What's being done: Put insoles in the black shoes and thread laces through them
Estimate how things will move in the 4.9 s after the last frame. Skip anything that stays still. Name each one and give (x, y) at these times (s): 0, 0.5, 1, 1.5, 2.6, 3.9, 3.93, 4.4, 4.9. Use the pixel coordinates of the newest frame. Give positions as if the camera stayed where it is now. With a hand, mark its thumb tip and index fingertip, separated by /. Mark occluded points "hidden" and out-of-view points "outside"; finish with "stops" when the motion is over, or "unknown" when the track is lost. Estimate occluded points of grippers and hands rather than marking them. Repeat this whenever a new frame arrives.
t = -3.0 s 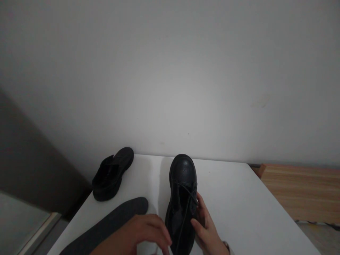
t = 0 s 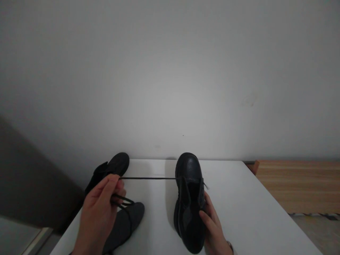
black leather shoe: (190, 202) (191, 202) (188, 205) (187, 204) (183, 213) (180, 213) (180, 212) (178, 211) (176, 209)
black shoelace: (130, 180) (119, 197) (110, 209) (118, 207) stops
right hand: (202, 210)/(200, 190) (203, 209)/(203, 190) (200, 212)/(200, 189) (201, 212)/(199, 191) (194, 229)/(191, 204) (194, 216)/(191, 197) (196, 215)/(193, 198) (177, 251)/(178, 252) (173, 236)/(174, 240)

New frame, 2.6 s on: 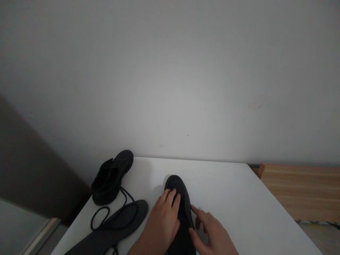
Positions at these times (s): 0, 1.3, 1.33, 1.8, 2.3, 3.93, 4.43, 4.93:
black leather shoe: (181, 214) (176, 215) (176, 213) (175, 212) (174, 209) (174, 202) (175, 216) (177, 215)
left hand: (169, 221)/(180, 196) (168, 205)/(163, 185) (170, 212)/(162, 189) (166, 229)/(162, 210) (164, 230)/(162, 210) unknown
right hand: (190, 230)/(189, 206) (190, 218)/(189, 199) (192, 218)/(190, 201) (173, 250)/(174, 251) (169, 235)/(171, 239) (187, 211)/(177, 203) (191, 214)/(183, 207) (189, 218)/(187, 204)

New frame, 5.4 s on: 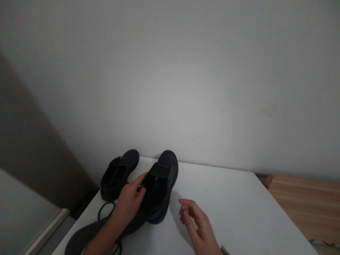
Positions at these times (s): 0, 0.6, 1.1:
black leather shoe: (160, 187) (142, 180) (141, 181)
left hand: (144, 185)/(151, 173) (128, 177)/(134, 167) (141, 194)/(142, 176)
right hand: (185, 213)/(179, 204) (179, 223)/(172, 226) (179, 223)/(172, 226)

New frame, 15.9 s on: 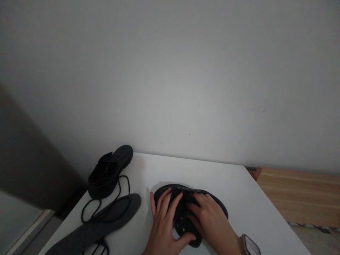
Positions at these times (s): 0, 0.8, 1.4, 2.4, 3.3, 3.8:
black leather shoe: (186, 210) (186, 210) (185, 209) (188, 207) (188, 204) (188, 217)
dark gray insole: (189, 205) (187, 204) (187, 204) (190, 202) (191, 202) (188, 225)
left hand: (186, 233)/(182, 195) (186, 231)/(182, 194) (185, 226)/(181, 192) (184, 223)/(180, 192) (184, 218)/(182, 189) (179, 206)/(197, 198)
right hand: (191, 214)/(185, 208) (193, 211)/(190, 214) (199, 211)/(186, 202) (218, 202)/(206, 201) (206, 197)/(203, 201) (213, 245)/outside

